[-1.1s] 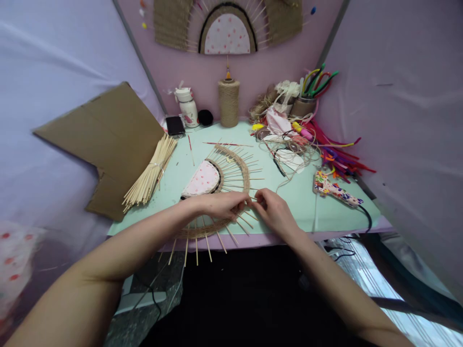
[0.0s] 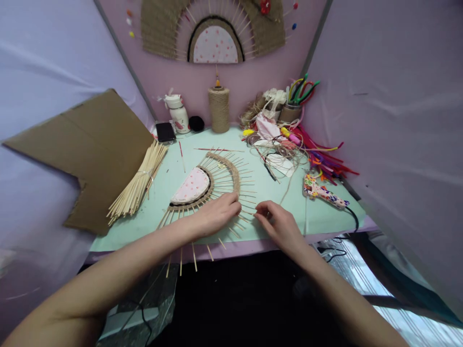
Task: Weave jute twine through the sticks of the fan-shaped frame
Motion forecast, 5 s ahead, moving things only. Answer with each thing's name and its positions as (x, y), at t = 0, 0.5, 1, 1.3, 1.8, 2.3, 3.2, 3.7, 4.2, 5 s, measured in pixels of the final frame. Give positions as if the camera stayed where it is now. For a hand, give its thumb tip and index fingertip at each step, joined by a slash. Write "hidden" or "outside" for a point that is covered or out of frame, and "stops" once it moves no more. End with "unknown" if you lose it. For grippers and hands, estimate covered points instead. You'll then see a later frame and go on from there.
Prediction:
fan-shaped stick frame: (205, 200) (202, 202) (203, 205) (205, 205) (205, 206) (204, 206) (203, 206) (202, 207) stops
loose jute twine strand: (288, 186) (286, 190) (283, 186) (285, 192) (285, 188) (285, 186) (278, 177) stops
left hand: (238, 209)/(236, 214) (234, 212)/(233, 219) (228, 234)/(231, 237) (229, 216)/(234, 217) (235, 209)/(238, 209) (239, 215)/(237, 205) (237, 226)/(234, 214) (239, 217)/(238, 209) (242, 225)/(232, 213) (238, 224)/(230, 217)
right hand: (258, 213)/(257, 213) (256, 217)/(255, 216) (248, 211)/(248, 211) (250, 213)/(252, 213) (245, 206)/(247, 207) (251, 206)/(253, 203) (250, 204)/(249, 204) (258, 200)/(259, 201) (261, 210)/(266, 210) (266, 224)/(265, 218)

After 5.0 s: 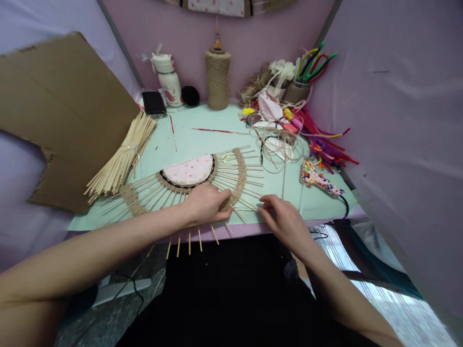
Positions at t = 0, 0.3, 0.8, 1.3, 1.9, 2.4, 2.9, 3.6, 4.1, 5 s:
fan-shaped stick frame: (190, 191) (190, 192) (191, 190) (194, 191) (206, 186) (209, 181) stops
left hand: (231, 208)/(223, 201) (230, 212)/(223, 205) (219, 203)/(220, 193) (197, 242)/(206, 221) (214, 240)/(215, 210) (222, 240)/(215, 203) (213, 246)/(202, 213) (227, 259)/(213, 215) (192, 238)/(178, 208) (170, 219)/(159, 193)
right hand: (260, 209)/(260, 203) (256, 197)/(255, 194) (250, 187)/(251, 190) (253, 184)/(253, 187) (260, 184)/(262, 186) (226, 215)/(216, 204) (217, 210)/(209, 197) stops

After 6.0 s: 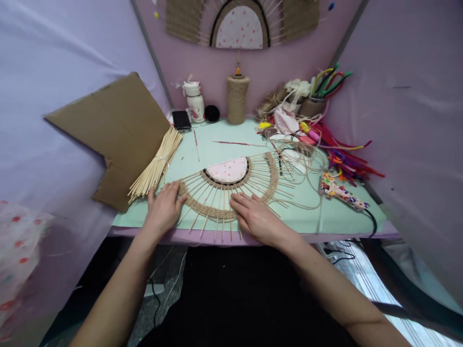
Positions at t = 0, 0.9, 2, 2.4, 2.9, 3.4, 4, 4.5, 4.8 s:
left hand: (183, 194)/(180, 182) (253, 203)/(260, 192) (263, 193)/(269, 180) (264, 186)/(265, 170) (262, 186)/(264, 170) (263, 186)/(265, 170) (256, 179)/(261, 163) unknown
right hand: (239, 214)/(229, 202) (262, 225)/(254, 208) (277, 199)/(270, 185) (276, 185)/(271, 172) (272, 174)/(269, 162) (268, 164)/(266, 154) (261, 203)/(257, 180) (229, 241)/(226, 217) (281, 206)/(280, 201)

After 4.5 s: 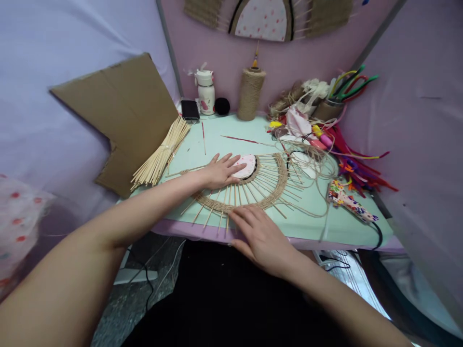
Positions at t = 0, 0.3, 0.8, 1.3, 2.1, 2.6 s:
right hand: (231, 239)/(229, 214) (287, 209)/(286, 204) (290, 202)/(288, 199) (301, 202)/(300, 205) (303, 193)/(301, 196) (299, 197)/(296, 200)

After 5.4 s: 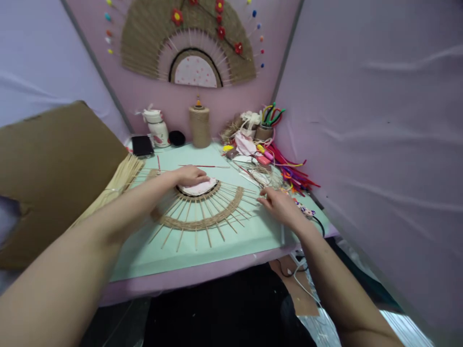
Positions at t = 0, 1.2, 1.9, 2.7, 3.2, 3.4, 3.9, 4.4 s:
loose jute twine strand: (265, 179) (269, 190) (266, 194) (266, 194) (265, 192) (265, 194) (264, 200) (264, 199)
left hand: (213, 179)/(205, 183) (209, 185)/(206, 179) (193, 240)/(196, 227) (201, 238)/(208, 228) (220, 250)/(218, 227) (220, 251)/(218, 226) (212, 261)/(216, 240) (211, 262)/(214, 232)
right hand: (258, 200)/(260, 198) (312, 208)/(314, 197) (222, 228)/(218, 226) (225, 233)/(224, 234) (242, 245)/(233, 242) (243, 250)/(234, 248) (239, 259)/(231, 260) (237, 229)/(235, 233)

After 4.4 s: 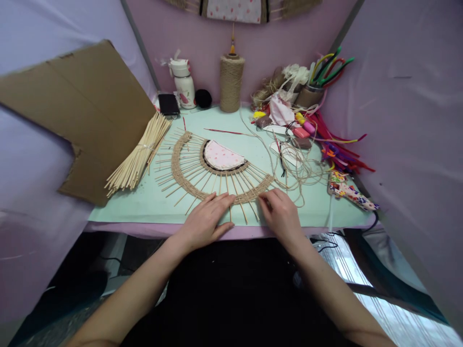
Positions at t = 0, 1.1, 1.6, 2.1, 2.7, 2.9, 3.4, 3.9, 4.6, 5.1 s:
loose jute twine strand: (295, 173) (298, 177) (298, 173) (298, 170) (297, 171) (294, 176) (297, 175) (298, 172) (296, 173) (304, 179)
left hand: (231, 223)/(237, 197) (243, 221)/(247, 203) (242, 221)/(247, 203) (236, 224)/(243, 211) (259, 212)/(261, 199) (250, 216)/(256, 204) (243, 219)/(250, 208) (260, 219)/(263, 199) (254, 218)/(259, 202) (253, 219)/(258, 202)
right hand: (261, 198)/(258, 201) (275, 225)/(266, 221) (275, 199)/(273, 203) (274, 188)/(273, 192) (281, 196)/(280, 199) (285, 206)/(282, 209) (282, 204)/(275, 205) (280, 188)/(275, 187) (296, 206)/(292, 194) (334, 183)/(332, 174)

